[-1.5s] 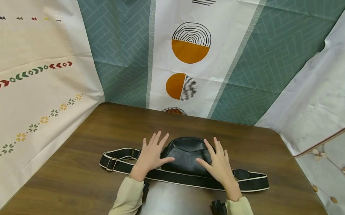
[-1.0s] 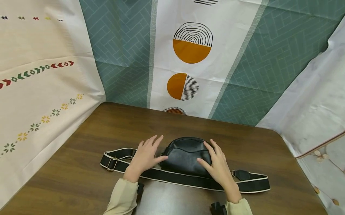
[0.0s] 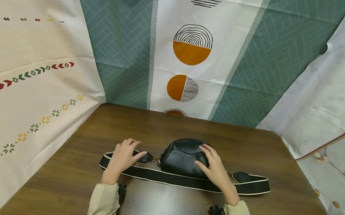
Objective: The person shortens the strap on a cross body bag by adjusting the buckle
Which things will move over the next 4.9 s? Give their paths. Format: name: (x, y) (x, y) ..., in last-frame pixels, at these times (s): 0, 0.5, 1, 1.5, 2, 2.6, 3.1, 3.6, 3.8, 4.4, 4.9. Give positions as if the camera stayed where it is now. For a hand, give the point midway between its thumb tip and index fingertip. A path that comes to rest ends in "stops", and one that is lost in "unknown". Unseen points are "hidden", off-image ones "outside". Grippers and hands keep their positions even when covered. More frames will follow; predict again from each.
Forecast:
left hand: (141, 149) (132, 149) (125, 153) (117, 157) (114, 161) (113, 167) (111, 170) (119, 164) (124, 162) (138, 162) (147, 161)
right hand: (196, 155) (193, 156) (193, 158) (193, 158) (192, 159) (192, 161) (192, 163) (192, 162) (192, 162) (187, 162) (181, 162)

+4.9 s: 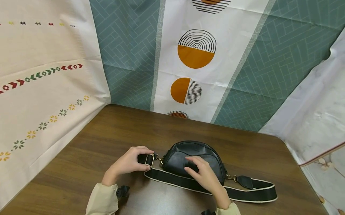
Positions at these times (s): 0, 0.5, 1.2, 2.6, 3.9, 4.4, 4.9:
black bag strap with white edges and metal buckle: (176, 180) (175, 179) (171, 177) (173, 178) (178, 170) stops
left hand: (150, 160) (156, 159) (164, 159) (170, 161) (169, 163) (170, 165) (172, 167)
right hand: (183, 163) (177, 164) (169, 163) (168, 164) (173, 164) stops

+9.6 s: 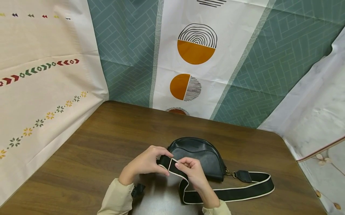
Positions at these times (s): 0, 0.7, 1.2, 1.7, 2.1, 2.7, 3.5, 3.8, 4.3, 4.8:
left hand: (171, 167) (172, 167) (171, 166) (171, 165) (172, 166) (173, 162) (171, 160) (169, 162) (166, 163) (163, 164)

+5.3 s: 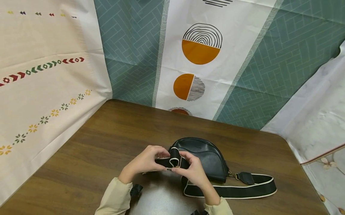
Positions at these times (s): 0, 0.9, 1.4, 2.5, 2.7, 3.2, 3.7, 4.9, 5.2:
left hand: (167, 164) (158, 160) (151, 159) (145, 156) (146, 156) (159, 155) (176, 164) (180, 167) (181, 168)
right hand: (173, 162) (175, 163) (178, 163) (178, 165) (178, 164) (178, 161) (180, 161) (185, 168) (185, 168)

